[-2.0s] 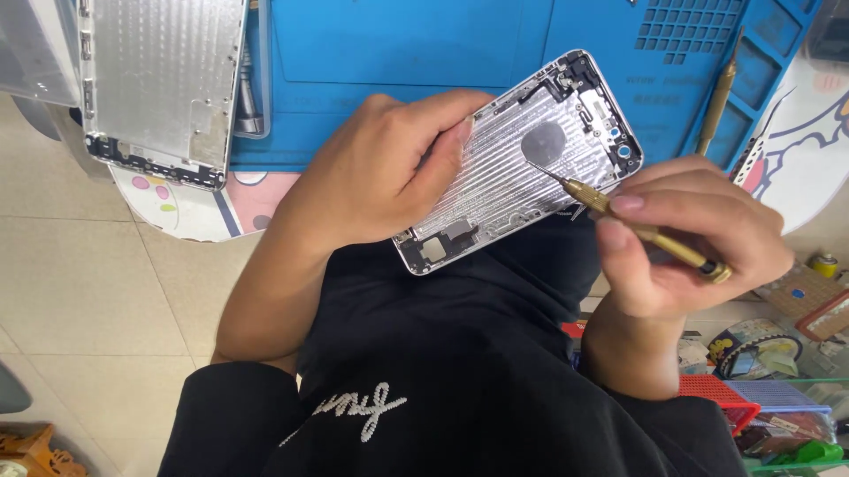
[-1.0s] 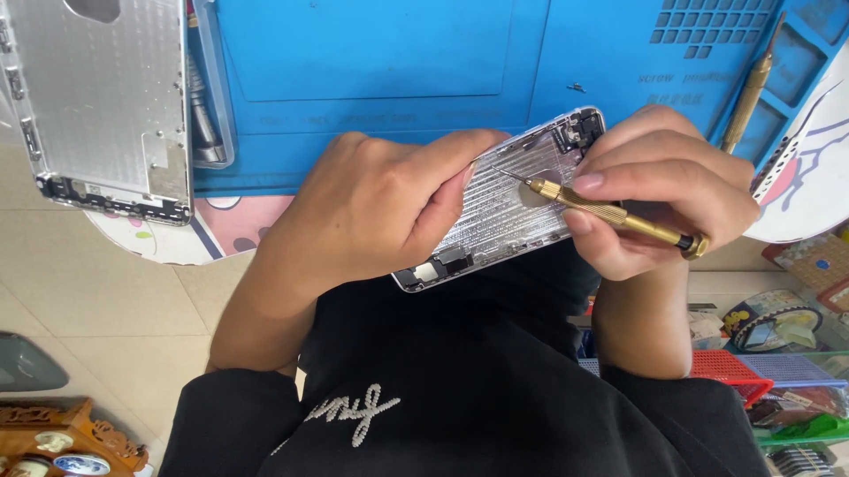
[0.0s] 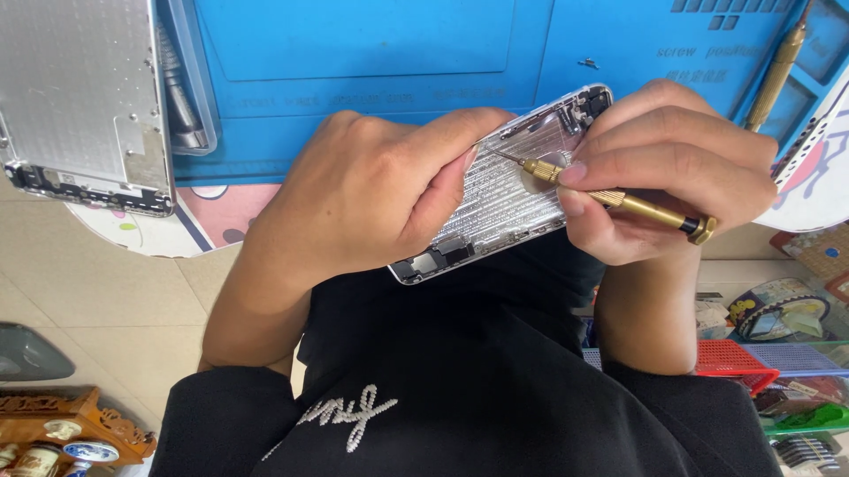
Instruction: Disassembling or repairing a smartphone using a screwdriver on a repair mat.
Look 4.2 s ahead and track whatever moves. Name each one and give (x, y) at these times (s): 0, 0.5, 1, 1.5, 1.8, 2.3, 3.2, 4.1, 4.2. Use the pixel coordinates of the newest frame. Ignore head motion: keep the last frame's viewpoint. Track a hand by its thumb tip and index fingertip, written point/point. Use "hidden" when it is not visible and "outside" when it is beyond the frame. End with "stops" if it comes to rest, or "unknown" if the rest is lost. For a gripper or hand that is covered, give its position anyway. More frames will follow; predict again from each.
silver phone back housing: (504, 187) (504, 185) (504, 185) (500, 182) (495, 176) (481, 170) (460, 152) (445, 156) (446, 152)
brass screwdriver: (605, 196) (605, 193) (604, 195) (579, 207) (545, 204) (533, 201) (500, 185) (485, 191) (483, 189)
left hand: (464, 151)/(503, 115) (464, 149)/(504, 113) (466, 148)/(502, 112) (459, 143)/(496, 112) (451, 134)/(491, 108) (431, 122)/(480, 99) (400, 107)/(447, 74) (389, 105)/(437, 74) (388, 102)/(436, 72)
right hand: (555, 180)/(580, 162) (553, 178)/(577, 164) (547, 179)/(576, 163) (538, 189)/(558, 183) (526, 193)/(538, 197) (529, 207)/(536, 201) (515, 213)/(529, 196) (494, 197)/(500, 187) (491, 198)/(497, 186)

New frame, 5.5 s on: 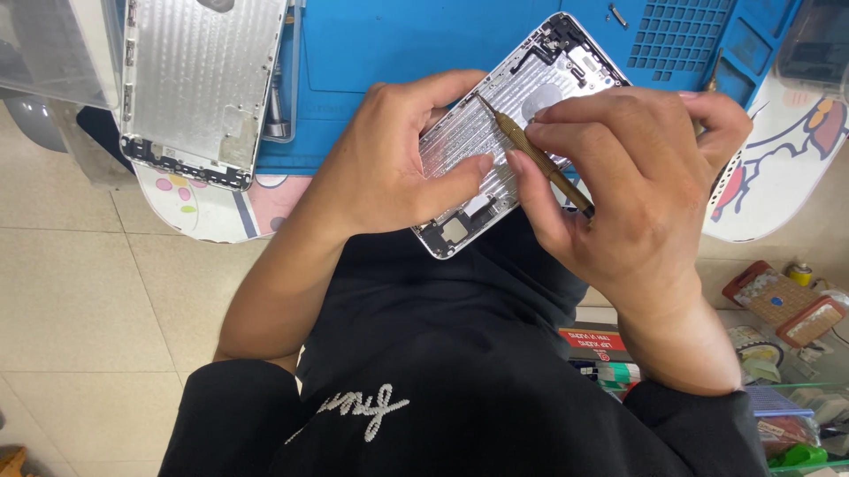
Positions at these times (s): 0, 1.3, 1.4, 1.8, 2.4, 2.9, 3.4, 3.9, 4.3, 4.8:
left hand: (483, 166)/(500, 87) (493, 152)/(501, 86) (494, 153)/(502, 85) (471, 115)/(496, 77) (467, 105)/(491, 76) stops

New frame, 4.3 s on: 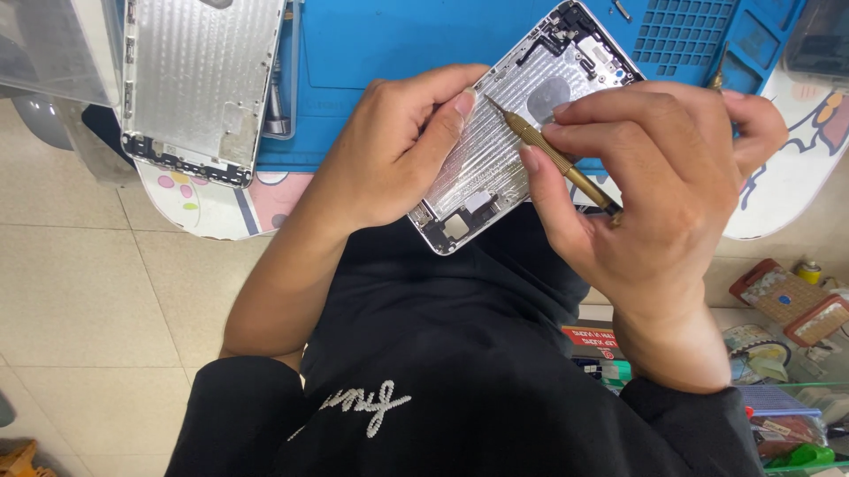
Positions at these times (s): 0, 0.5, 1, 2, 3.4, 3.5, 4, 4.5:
silver phone back housing: (512, 129) (511, 132) (512, 132) (510, 121) (511, 95) (510, 97) (461, 110) (466, 107)
brass screwdriver: (554, 156) (554, 153) (543, 155) (766, 170) outside (730, 4) (717, 13) (726, 70)
left hand: (467, 101)/(494, 75) (468, 102)/(496, 78) (467, 104)/(494, 78) (443, 63)/(503, 70) (486, 92)/(501, 29) (488, 98)/(500, 29) (467, 145)/(444, 44) (466, 244)/(419, 86)
right hand: (550, 167)/(558, 155) (555, 166)/(558, 147) (543, 158)/(546, 144) (684, 186)/(725, 147) (735, 9)/outside (717, 11)/outside (702, 21)/outside (723, 86)/(716, 46)

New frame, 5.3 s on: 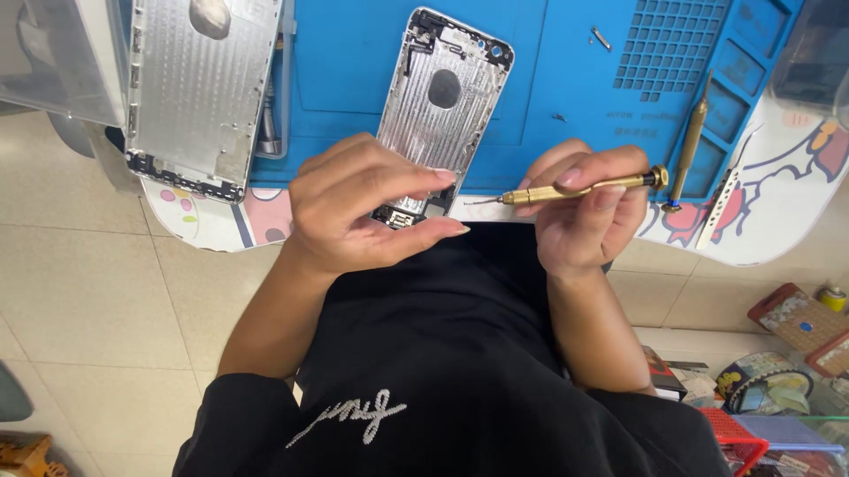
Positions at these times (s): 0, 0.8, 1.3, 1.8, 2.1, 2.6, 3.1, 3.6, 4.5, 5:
brass screwdriver: (568, 191) (559, 193) (562, 193) (562, 192) (560, 193) (563, 190) (498, 185) (488, 189) (489, 173) (488, 171)
left hand: (465, 225)/(441, 174) (469, 212)/(459, 198) (469, 217)/(456, 197) (469, 220)/(457, 197) (469, 219)/(456, 196) (468, 236)/(453, 184) (368, 216)/(316, 148) (390, 234)/(366, 190) (385, 160)/(397, 120) (388, 157)/(402, 119)
right hand: (616, 189)/(578, 177) (592, 192)/(563, 179) (604, 193)/(569, 179) (601, 194)/(567, 180) (597, 197)/(564, 180) (604, 190)/(569, 180) (497, 186)/(516, 176) (479, 183)/(494, 176) (480, 168)/(491, 160) (480, 166)/(491, 158)

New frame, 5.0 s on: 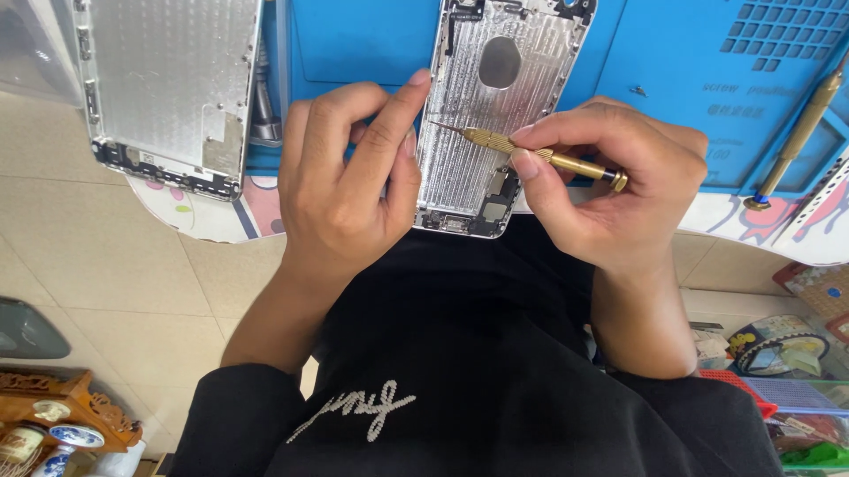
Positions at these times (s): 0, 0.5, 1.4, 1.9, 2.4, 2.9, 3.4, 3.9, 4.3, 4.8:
brass screwdriver: (531, 151) (531, 152) (518, 155) (516, 152) (513, 155) (511, 154) (510, 157) (510, 153) (506, 154) (535, 155)
right hand: (519, 143)/(537, 135) (520, 142)/(535, 133) (503, 148)/(529, 139) (496, 152)/(528, 136) (490, 154)/(517, 136) (487, 161)/(513, 136) (489, 154)/(509, 138) (490, 152)/(511, 138) (486, 152)/(509, 141) (523, 144)/(548, 146)

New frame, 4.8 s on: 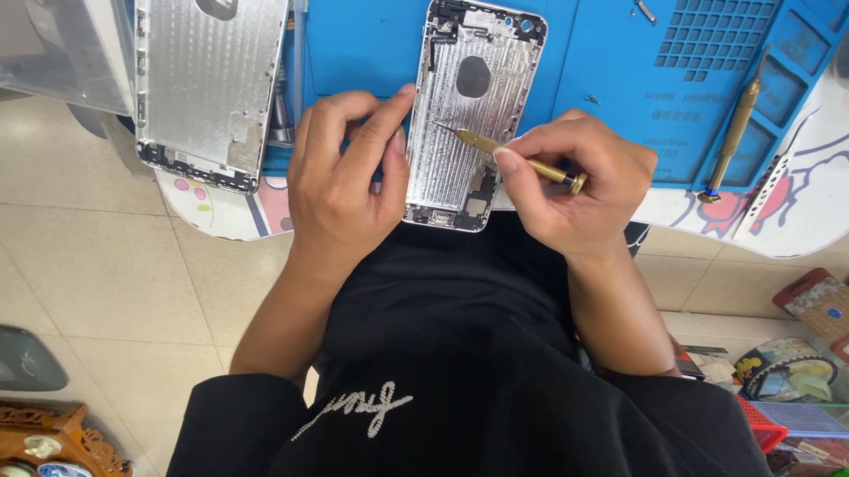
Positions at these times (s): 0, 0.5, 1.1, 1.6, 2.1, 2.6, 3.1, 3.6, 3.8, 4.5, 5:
brass screwdriver: (512, 155) (631, 200) (607, 257) (701, 150) (671, 126) (667, 118) (667, 100) (676, 101) (691, 110) (722, 127) (706, 114)
tiny metal bracket: (590, 99) (590, 99) (590, 99) (590, 99) (590, 99) (590, 99) (578, 110) (585, 119) (592, 126) (590, 139) (595, 122)
left hand: (395, 134)/(405, 88) (406, 140)/(406, 94) (413, 147)/(406, 96) (413, 136)/(404, 85) (415, 125)/(404, 77) (414, 119)/(403, 74) (419, 117)/(408, 73) (406, 125)/(404, 68) (402, 132)/(401, 74) (407, 147)/(400, 90) (404, 137)/(397, 77)
right hand: (502, 146)/(522, 146) (736, 187)/(662, 173) (729, 229)/(611, 235) (607, 181)/(641, 173) (587, 120)/(633, 149) (583, 114)/(634, 137) (574, 107)/(628, 116) (586, 110)/(636, 132) (593, 120)/(648, 139) (623, 120)/(674, 143) (584, 124)/(654, 141)

